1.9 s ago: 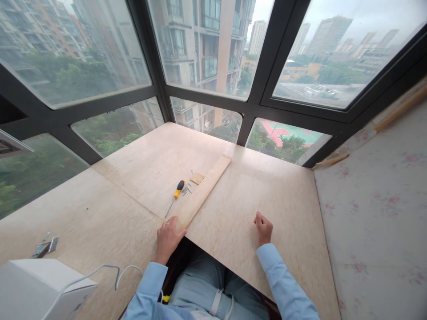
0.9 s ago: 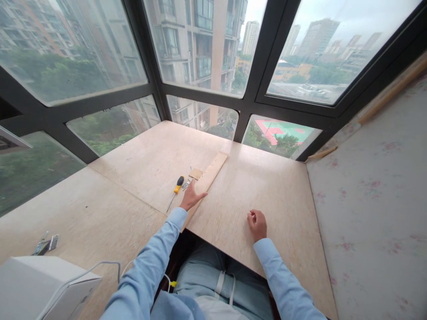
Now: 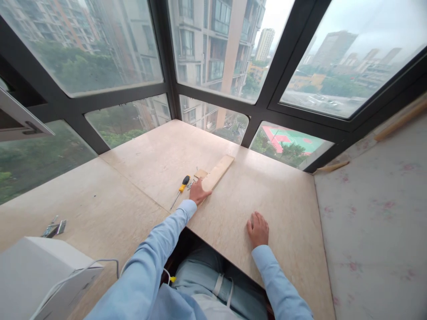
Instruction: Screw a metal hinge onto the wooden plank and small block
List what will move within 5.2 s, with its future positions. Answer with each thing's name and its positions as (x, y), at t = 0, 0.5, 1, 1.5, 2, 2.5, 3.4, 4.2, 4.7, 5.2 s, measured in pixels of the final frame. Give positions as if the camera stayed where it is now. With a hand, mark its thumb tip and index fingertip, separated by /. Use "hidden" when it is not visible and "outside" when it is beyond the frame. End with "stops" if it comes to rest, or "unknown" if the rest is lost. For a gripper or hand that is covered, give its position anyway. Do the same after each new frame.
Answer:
long wooden plank: (208, 184) (227, 179) (258, 202) (273, 214) (291, 230) (298, 233) stops
left hand: (211, 191)/(202, 177) (231, 191)/(215, 176) (263, 205)/(255, 197) (278, 221)/(272, 209) (306, 232)/(287, 216) (310, 239)/(290, 219) (305, 242)/(288, 224) (243, 221)/(242, 219) (231, 206)/(232, 207) (231, 203)/(232, 203)
right hand: (250, 221)/(252, 214) (251, 220)/(251, 213) (251, 221)/(250, 214) (285, 265)/(285, 250) (297, 286)/(305, 275) (313, 291)/(318, 286) (302, 283)/(308, 270) (306, 282)/(305, 269) (256, 228)/(254, 233) (232, 209)/(232, 212)

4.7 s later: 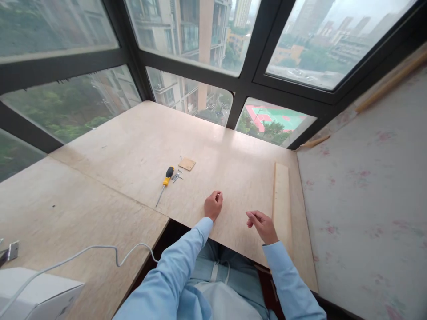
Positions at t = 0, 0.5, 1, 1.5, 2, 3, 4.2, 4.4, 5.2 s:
small metal hinge: (175, 177) (175, 177) (175, 177) (175, 177) hidden hidden (198, 189) (206, 191) (227, 202)
left hand: (222, 194)/(223, 195) (221, 191)/(222, 191) (217, 202)/(219, 203) (175, 184)/(176, 180) (176, 178)/(179, 175) (177, 177)/(180, 173) (196, 186)/(200, 184) (205, 192)/(208, 188) (230, 204)/(228, 200)
right hand: (249, 213)/(247, 217) (223, 196)/(223, 199) (224, 195)/(225, 199) (225, 194)/(226, 197) (226, 194)/(226, 197) (226, 194)/(226, 197) (226, 194)/(225, 198) (226, 195)/(225, 198) (233, 204)/(230, 202)

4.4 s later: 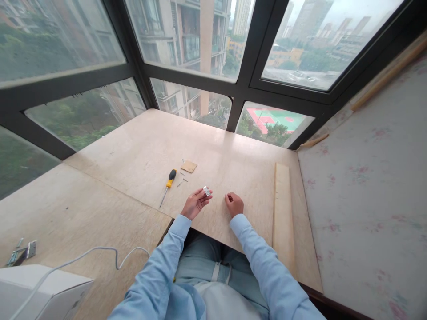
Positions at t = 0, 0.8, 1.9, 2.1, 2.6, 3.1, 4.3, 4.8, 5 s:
small metal hinge: (207, 191) (227, 202) (255, 209) (255, 210) (254, 212) (257, 217) (244, 224) (238, 236) (239, 235)
left hand: (205, 192)/(208, 188) (229, 203)/(228, 199) (255, 212)/(257, 207) (256, 212)/(257, 207) (258, 211)/(253, 209) (258, 215)/(255, 214) (244, 220)/(242, 222) (239, 235)/(237, 233) (239, 234)/(238, 231)
right hand: (227, 195)/(226, 198) (233, 203)/(231, 201) (254, 215)/(253, 209) (256, 215)/(255, 210) (257, 215)/(255, 214) (262, 215)/(258, 216) (247, 222)/(245, 225) (242, 236)/(241, 237) (242, 235)/(241, 236)

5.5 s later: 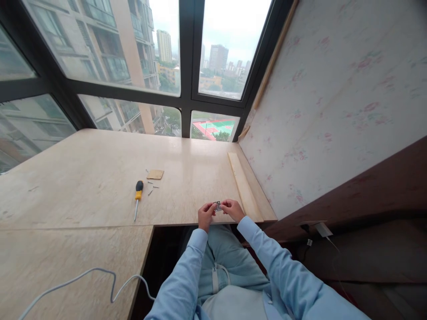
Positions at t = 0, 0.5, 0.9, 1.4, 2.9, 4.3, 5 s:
small metal hinge: (218, 206) (216, 207) (217, 204) (230, 187) (232, 177) (234, 180) (235, 181)
left hand: (217, 203)/(216, 204) (215, 205)/(214, 205) (216, 205)/(215, 205) (232, 186)/(229, 188) (235, 174)/(232, 176) (232, 179)/(231, 180) (230, 183)/(231, 184)
right hand: (220, 206)/(220, 206) (219, 208)/(219, 208) (220, 204)/(222, 204) (231, 189)/(232, 190) (235, 191)/(240, 181) (235, 182)/(234, 177) (234, 184)/(234, 177)

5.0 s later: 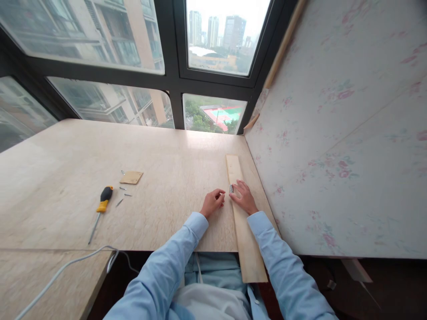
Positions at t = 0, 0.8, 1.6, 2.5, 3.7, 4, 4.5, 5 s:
metal screw: (128, 195) (128, 195) (128, 196) (185, 179) (239, 179) (236, 181) (232, 184) (232, 184)
left hand: (224, 195)/(225, 195) (164, 218)/(167, 215) (156, 214)/(159, 216) (155, 210)/(157, 209) (163, 207)/(162, 205) stops
right hand: (230, 194)/(232, 185) (201, 188)/(202, 180) (130, 198)/(130, 199) (183, 181)/(187, 182) (238, 182)/(237, 177) (236, 182)/(235, 181) (234, 185)/(232, 184) (234, 184)/(232, 184)

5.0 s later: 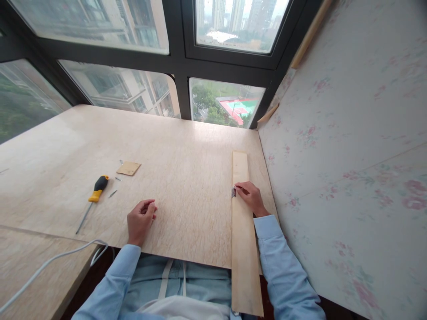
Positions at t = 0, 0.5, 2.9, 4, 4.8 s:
yellow and black screwdriver: (95, 196) (95, 196) (92, 198) (221, 201) (250, 183)
metal screw: (235, 187) (235, 187) hidden hidden (218, 216)
left hand: (155, 204)/(154, 201) (155, 204)/(154, 201) (98, 192)/(92, 194) (221, 203)/(219, 195) (228, 210)/(230, 211)
right hand: (237, 188)/(234, 187) (236, 189)/(233, 187) (253, 182)/(253, 180) (215, 208)/(215, 206) (252, 180)/(249, 175)

